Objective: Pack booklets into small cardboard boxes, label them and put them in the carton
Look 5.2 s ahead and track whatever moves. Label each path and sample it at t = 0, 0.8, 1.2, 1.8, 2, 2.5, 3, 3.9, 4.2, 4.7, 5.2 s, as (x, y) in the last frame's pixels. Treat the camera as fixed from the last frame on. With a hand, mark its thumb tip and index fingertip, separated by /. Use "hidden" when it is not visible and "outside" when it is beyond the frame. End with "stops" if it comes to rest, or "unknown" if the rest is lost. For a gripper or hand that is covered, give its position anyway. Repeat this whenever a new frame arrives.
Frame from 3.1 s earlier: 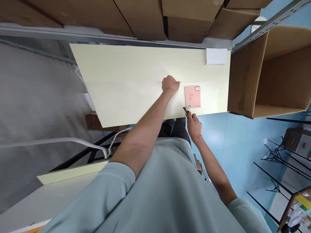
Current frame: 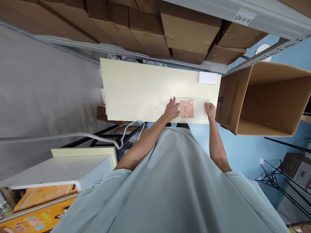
pink booklet: (187, 109) (190, 108) (191, 109) (192, 105) (192, 105) (190, 109) (188, 109) (121, 112) (107, 114) (91, 112) (90, 120)
translucent wrapping sheet: (192, 109) (197, 109) (198, 109) (190, 104) (190, 104) (189, 107) (187, 107) (118, 113) (106, 118) (91, 124) (87, 124)
left hand: (178, 112)/(179, 104) (189, 114)/(186, 108) (189, 115)/(185, 107) (186, 112)/(187, 111) (184, 112)/(186, 110) (183, 111)/(184, 110) unknown
right hand: (206, 103)/(208, 108) (209, 108)/(211, 114) (209, 109)/(209, 114) (188, 110)/(187, 110) (188, 112)/(185, 109) (195, 109)/(197, 108) (189, 109)/(190, 108) (128, 114)/(136, 108) (118, 118)/(129, 116) (105, 122)/(124, 114) (110, 122)/(120, 119)

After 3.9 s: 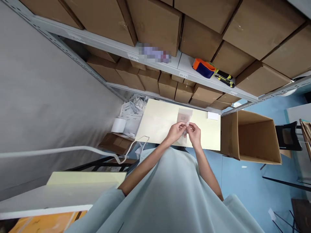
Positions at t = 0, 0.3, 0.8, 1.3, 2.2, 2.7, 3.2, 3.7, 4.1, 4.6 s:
pink booklet: (184, 123) (176, 124) (177, 120) (183, 122) (186, 118) (182, 119) (181, 116) (168, 116) (155, 109) (155, 104)
translucent wrapping sheet: (184, 123) (178, 126) (178, 126) (183, 124) (187, 116) (183, 118) (181, 122) (169, 121) (156, 112) (156, 108)
left hand: (189, 126)/(187, 127) (179, 131)/(179, 127) (172, 124)/(172, 124) (174, 121)/(177, 123) (181, 118)/(179, 119) (176, 116)/(177, 121) (175, 123)/(175, 119) (160, 122)/(161, 118) (148, 114)/(149, 111) (148, 111)/(150, 108)
right hand: (186, 125)/(186, 124) (180, 127)/(181, 128) (182, 125)/(184, 125) (189, 123)/(190, 124) (193, 120)/(192, 123) (189, 120)/(189, 125) (186, 123)/(186, 119) (171, 121)/(174, 119) (155, 112)/(158, 112) (154, 109)/(157, 109)

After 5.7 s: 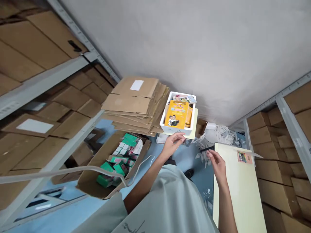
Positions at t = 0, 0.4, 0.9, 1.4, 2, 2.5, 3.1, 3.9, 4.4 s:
flattened cardboard box with square white label: (132, 95) (132, 95) (132, 95) (130, 94) (121, 88) (123, 84) (124, 68) (126, 86) (128, 98)
small cardboard box: hidden hidden hidden hidden hidden hidden (104, 89) (114, 94) (193, 152)
left hand: (185, 139)/(185, 135) (125, 125)/(128, 121) (98, 119)/(102, 116) (115, 115)/(116, 113) (120, 111)/(121, 111) (124, 105)/(122, 103) (106, 98)/(108, 104) (97, 113)/(105, 116) (168, 139)/(171, 139)
right hand: (209, 154)/(208, 151) (152, 132)/(156, 131) (129, 114)/(133, 111) (131, 113)/(133, 106) (132, 97)/(134, 96) (137, 99)/(136, 94) (140, 89)/(144, 85) (149, 110)/(150, 112) (221, 186)/(230, 183)

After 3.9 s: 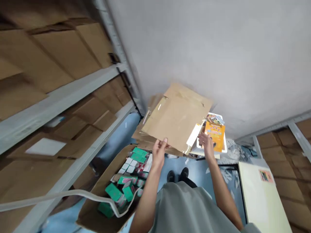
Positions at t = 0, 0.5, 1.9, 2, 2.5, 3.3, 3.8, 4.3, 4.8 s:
flattened cardboard box with square white label: (192, 112) (198, 125) hidden hidden hidden hidden hidden hidden hidden
small cardboard box: (177, 118) outside outside outside outside outside outside outside outside
left hand: (167, 139)/(165, 140) (232, 164)/(227, 162) (310, 221)/outside outside (304, 202)/(306, 205) (299, 206)/(299, 206) (306, 225)/(303, 220) (303, 222)/(306, 214) (294, 211)/(295, 209)
right hand: (208, 134)/(199, 133) (296, 210)/(295, 205) outside outside outside outside outside outside outside

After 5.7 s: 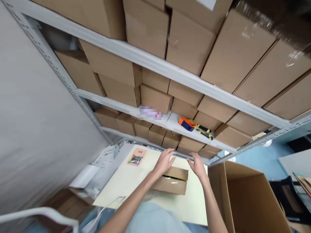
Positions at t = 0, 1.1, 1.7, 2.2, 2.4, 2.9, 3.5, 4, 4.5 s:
orange and blue tape dispenser with yellow tape: (188, 124) (185, 146) (185, 170) (182, 179) (185, 180) (192, 184) (193, 183) (195, 182) (194, 180)
left hand: (174, 157)/(177, 154) (177, 159)/(178, 157) (174, 185)/(175, 180) (166, 190)/(170, 176) (168, 194)/(172, 183) (169, 201)/(176, 198) (163, 210)/(173, 207) (169, 171)/(178, 162) (174, 170)/(186, 165)
right hand: (188, 159)/(187, 154) (182, 156)/(181, 151) (176, 184)/(177, 180) (184, 187)/(184, 190) (186, 187)/(186, 191) (190, 190)/(192, 193) (192, 188)/(195, 187) (190, 186)/(193, 185) (191, 187)/(193, 185)

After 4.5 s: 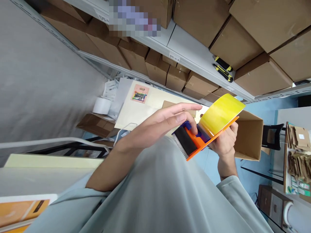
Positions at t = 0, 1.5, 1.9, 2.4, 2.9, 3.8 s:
orange and blue tape dispenser with yellow tape: (209, 127) (206, 134) (206, 134) (206, 134) (182, 137) (188, 143)
left hand: (189, 116)/(204, 110) (197, 126)/(200, 120) (197, 144)/(196, 137) (196, 131)/(196, 133) (183, 126)/(179, 128) unknown
right hand: (202, 132)/(204, 129) (202, 137)/(202, 135) (201, 136)/(201, 133) (202, 137)/(202, 136) (183, 146)/(182, 144) (187, 152)/(189, 150)

